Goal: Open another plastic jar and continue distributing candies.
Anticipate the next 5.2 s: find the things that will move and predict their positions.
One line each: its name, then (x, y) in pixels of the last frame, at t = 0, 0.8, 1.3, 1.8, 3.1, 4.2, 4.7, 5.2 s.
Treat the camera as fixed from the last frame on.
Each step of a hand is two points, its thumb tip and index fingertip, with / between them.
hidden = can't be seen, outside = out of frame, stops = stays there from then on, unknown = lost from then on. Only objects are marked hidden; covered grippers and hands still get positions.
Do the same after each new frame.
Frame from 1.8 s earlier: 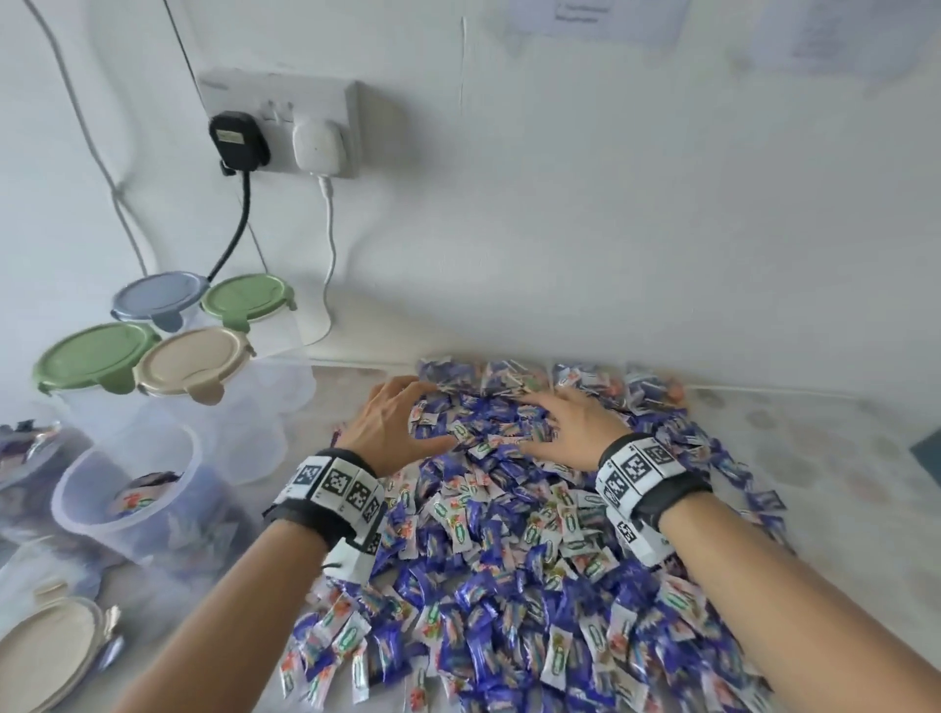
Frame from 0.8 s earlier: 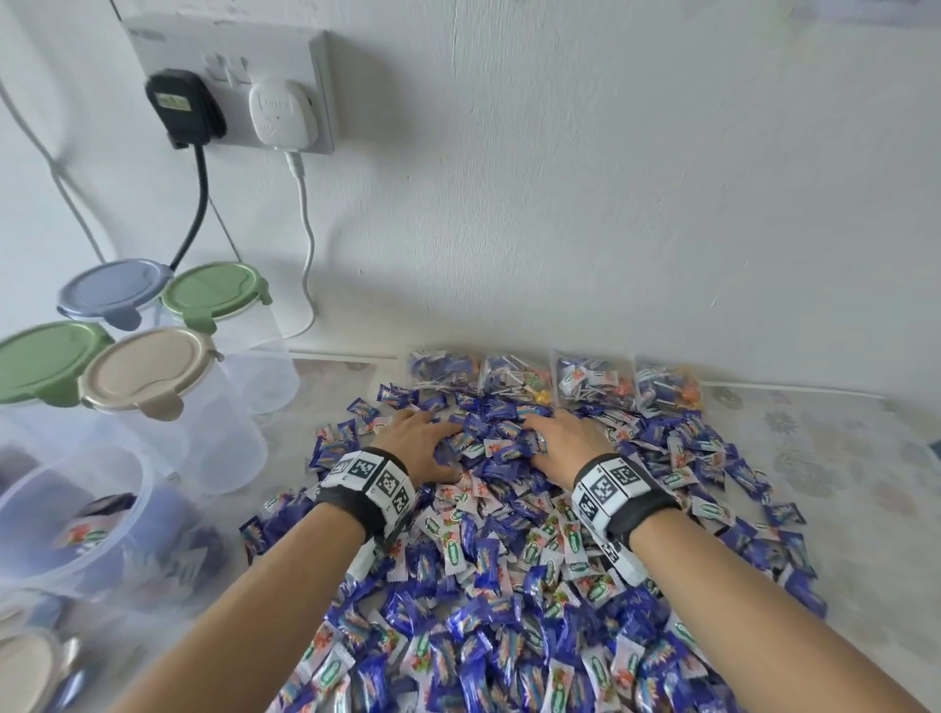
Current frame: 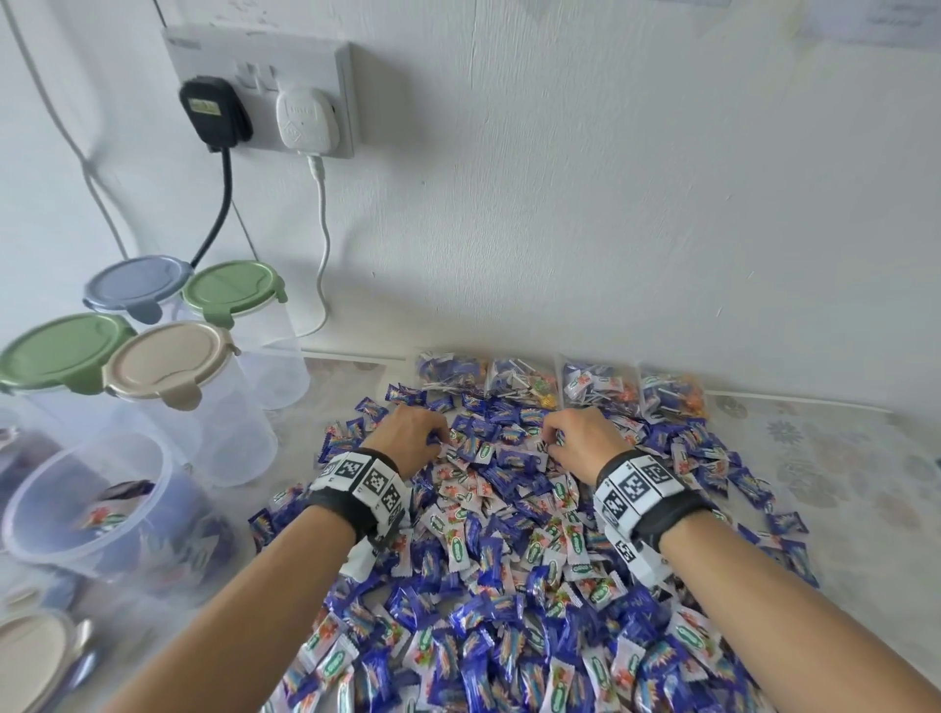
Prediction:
handful of wrapped candies: (438, 435) (280, 404) (90, 459) (102, 514) hidden hidden hidden hidden
handful of wrapped candies: (551, 437) (411, 396) (255, 409) (219, 412) (79, 520) hidden hidden hidden
left hand: (437, 441)/(445, 440) (295, 418)/(303, 404) (120, 473)/(124, 451) (119, 489)/(123, 484) (149, 546)/(0, 457) (424, 551)/(415, 463) (459, 578)/(469, 495) (453, 563)/(462, 502)
right hand: (557, 443)/(549, 445) (393, 411)/(388, 405) (235, 435)/(227, 429) (202, 437)/(192, 431) (59, 504)/(20, 488) (478, 485)/(474, 453) (532, 574)/(530, 494) (541, 541)/(547, 499)

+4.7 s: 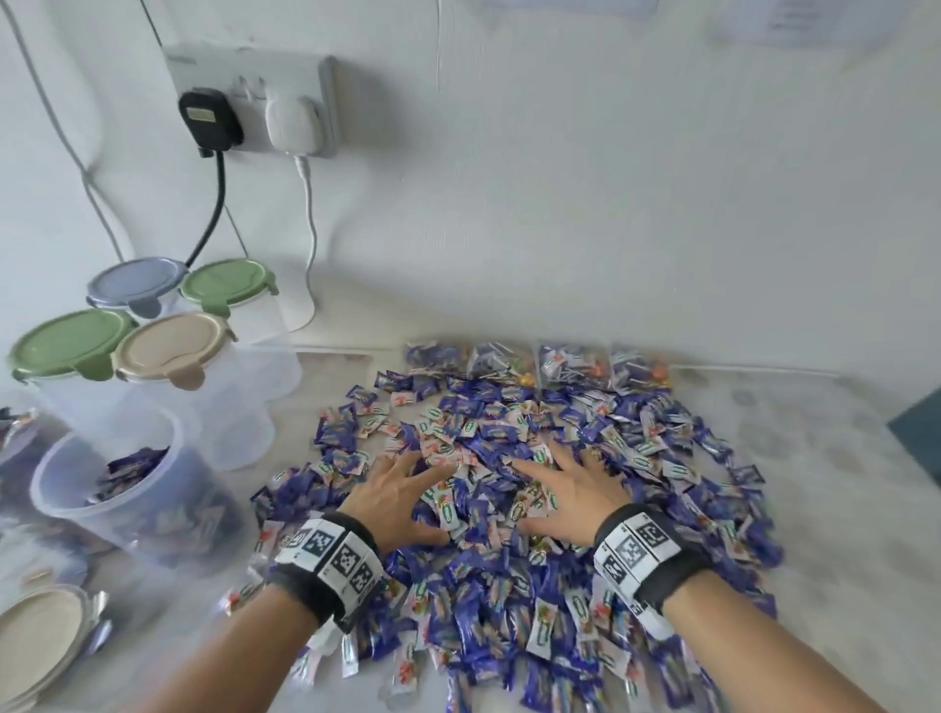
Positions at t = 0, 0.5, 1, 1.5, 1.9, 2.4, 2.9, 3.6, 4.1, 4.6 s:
handful of wrapped candies: hidden hidden (424, 487) (399, 447) (320, 419) (109, 432) (99, 454) (98, 474) hidden hidden
handful of wrapped candies: hidden hidden (545, 471) (539, 429) (452, 390) (273, 377) (189, 390) (146, 378) (91, 431) (82, 471)
left hand: (450, 537)/(455, 464) (443, 525)/(450, 472) (438, 506)/(439, 474) (419, 460)/(415, 436) (344, 431)/(341, 406) (151, 439)/(137, 402) (135, 459)/(123, 429) (129, 492)/(55, 419) (187, 513)/(79, 451) (187, 511)/(82, 451)
right hand: (516, 528)/(511, 459) (524, 502)/(528, 465) (569, 471)/(546, 464) (532, 434)/(523, 430) (437, 402)/(429, 393) (263, 395)/(248, 385) (173, 408)/(159, 398) (135, 398)/(117, 390) (82, 454)/(72, 453) (86, 441)/(72, 453)

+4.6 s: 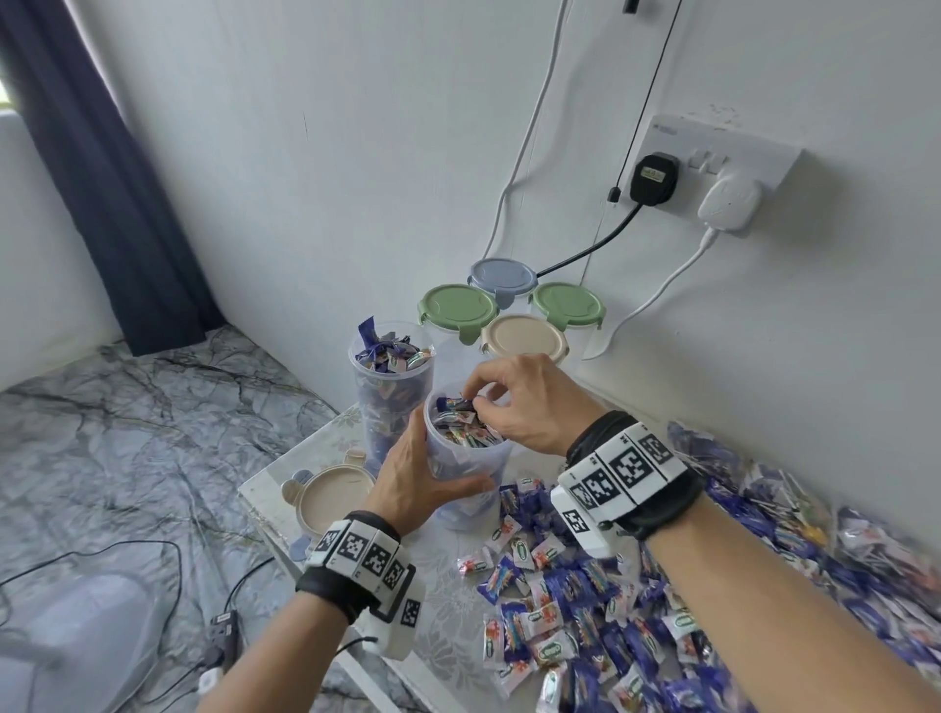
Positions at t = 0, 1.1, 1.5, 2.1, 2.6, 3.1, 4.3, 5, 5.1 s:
handful of wrapped candies: hidden hidden hidden hidden (620, 575) (626, 548) (488, 392) (472, 409) (474, 414)
handful of wrapped candies: hidden hidden hidden hidden (779, 658) (811, 654) (634, 428) (573, 404) (565, 397)
left hand: (491, 481)/(443, 393) (626, 503)/(609, 399) (637, 614)/(649, 530) (611, 617)/(631, 565) (627, 600)/(636, 570) (634, 560)/(640, 544) (499, 412)/(504, 387) (499, 424)/(489, 390) (502, 451)/(479, 367)
right hand: (478, 396)/(463, 399) (661, 475)/(641, 464) (757, 634)/(765, 583) (737, 694)/(765, 623) (777, 679)/(770, 629) (809, 659)/(798, 647) (615, 439)/(608, 431) (561, 416)/(550, 408) (551, 408)/(540, 400)

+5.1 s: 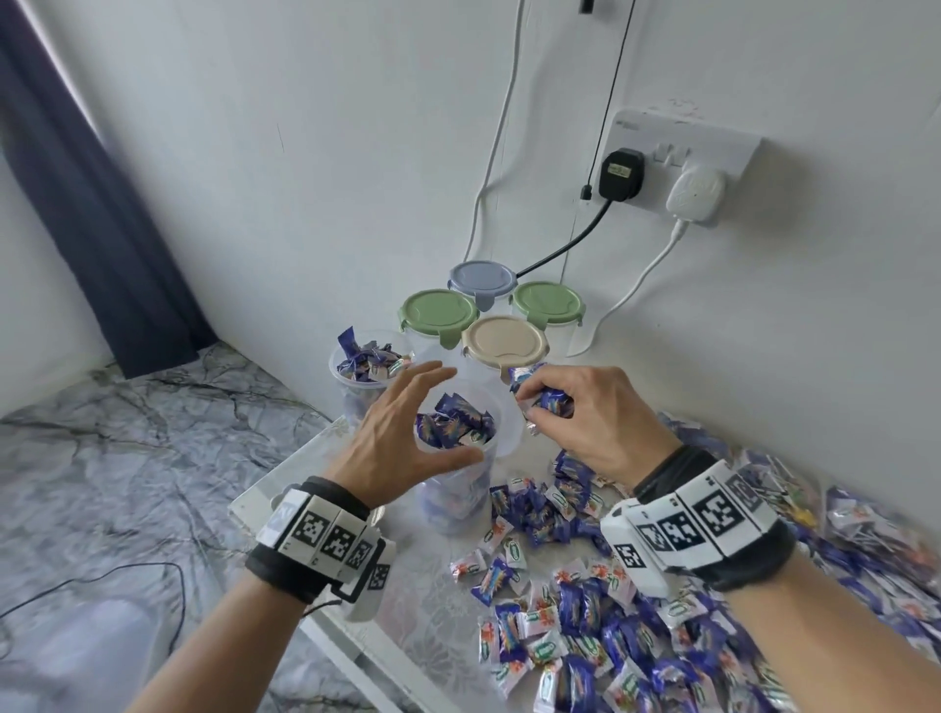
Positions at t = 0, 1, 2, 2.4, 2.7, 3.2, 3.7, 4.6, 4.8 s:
handful of wrapped candies: (544, 395) (451, 419) hidden hidden hidden hidden hidden hidden hidden
left hand: (483, 453)/(458, 371) (475, 470)/(411, 359) (475, 470)/(411, 361) (478, 472)/(417, 359) (474, 471)/(413, 363) (492, 463)/(447, 354) (674, 557)/(670, 497) (712, 584)/(717, 518) (711, 571)/(716, 520)
right hand: (530, 408)/(519, 400) (477, 391)/(443, 381) (453, 430)/(417, 421) (477, 395)/(459, 405) (473, 425)/(454, 437) (545, 394)/(515, 391) (730, 541)/(713, 504) (769, 601)/(777, 545) (790, 600)/(778, 550)

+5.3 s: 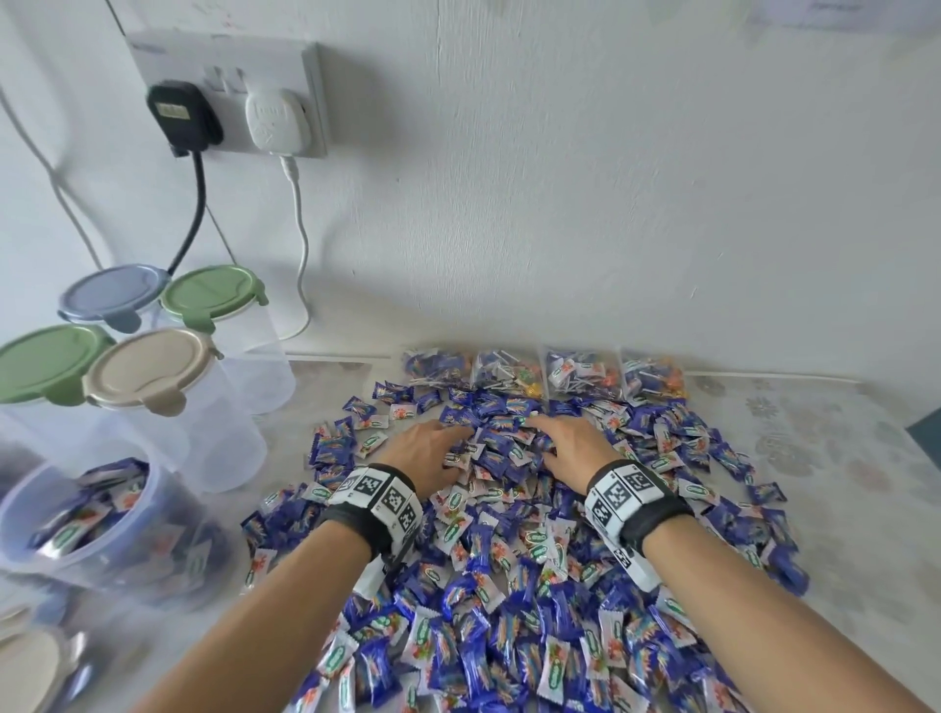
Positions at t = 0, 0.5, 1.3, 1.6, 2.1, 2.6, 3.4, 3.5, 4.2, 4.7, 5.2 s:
handful of wrapped candies: hidden (474, 453) (419, 431) (345, 422) (97, 452) (91, 498) (66, 509) hidden hidden hidden hidden
handful of wrapped candies: hidden (522, 453) (518, 421) (449, 400) (290, 404) (247, 419) (137, 422) (97, 431) (57, 495) (43, 526) (43, 526)
left hand: (464, 466)/(472, 426) (474, 464)/(481, 434) (420, 438)/(435, 421) (361, 430)/(375, 407) (122, 471)/(136, 439) (105, 508)/(116, 471) (118, 555)/outside (121, 552)/outside (120, 551)/outside (120, 550)/outside (116, 551)/outside
right hand: (548, 452)/(525, 418) (534, 459)/(518, 438) (513, 426)/(507, 417) (441, 408)/(435, 402) (285, 419)/(276, 418) (243, 434)/(232, 433) (122, 441)/(113, 440) (83, 449)/(76, 450) (17, 491)/(23, 484) (32, 530)/(10, 526) (77, 488)/(12, 517)

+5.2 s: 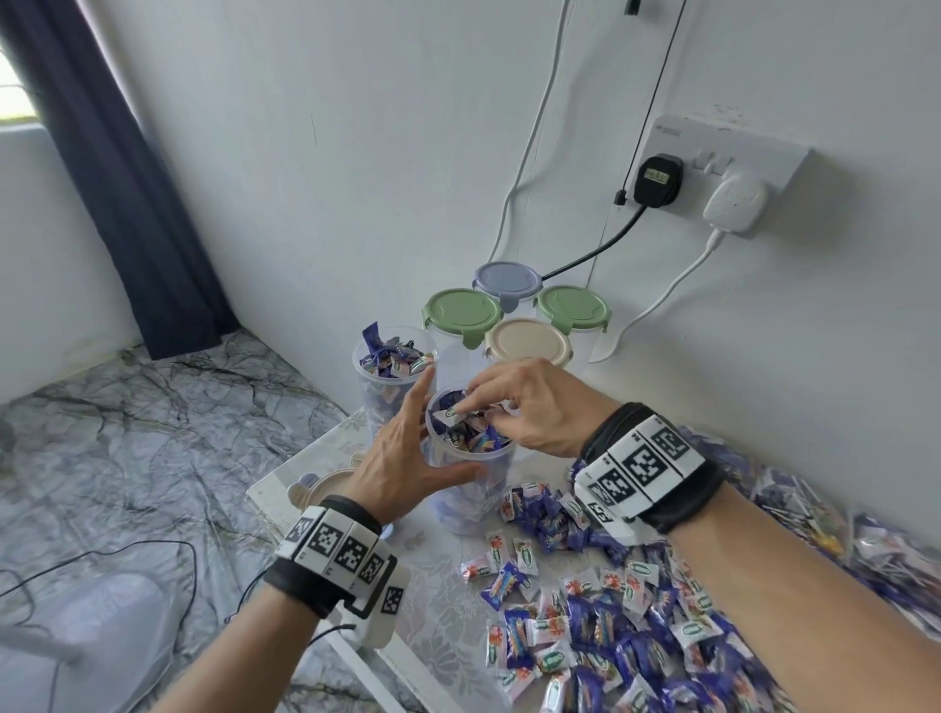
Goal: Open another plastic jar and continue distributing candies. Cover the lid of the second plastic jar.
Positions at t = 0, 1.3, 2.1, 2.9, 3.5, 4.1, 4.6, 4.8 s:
open clear plastic jar: (469, 465) (471, 457) (469, 455) (525, 399) (538, 392) (528, 370) stops
clear jar with beige lid: (528, 353) (525, 380) (526, 389) (611, 397) (634, 404) (577, 419) (474, 436) (470, 439)
left hand: (486, 468)/(433, 360) (490, 469)/(440, 361) (482, 472)/(443, 372) (536, 409)/(505, 315) (553, 387)/(519, 317) (517, 416)/(506, 364) (458, 445)/(436, 384) (453, 442)/(428, 384)
right hand: (489, 412)/(453, 410) (525, 367)/(528, 333) (512, 385)/(536, 346) (599, 396)/(624, 349) (630, 405)/(655, 355) (574, 423)/(593, 360) (475, 448)/(490, 385) (469, 440)/(483, 384)

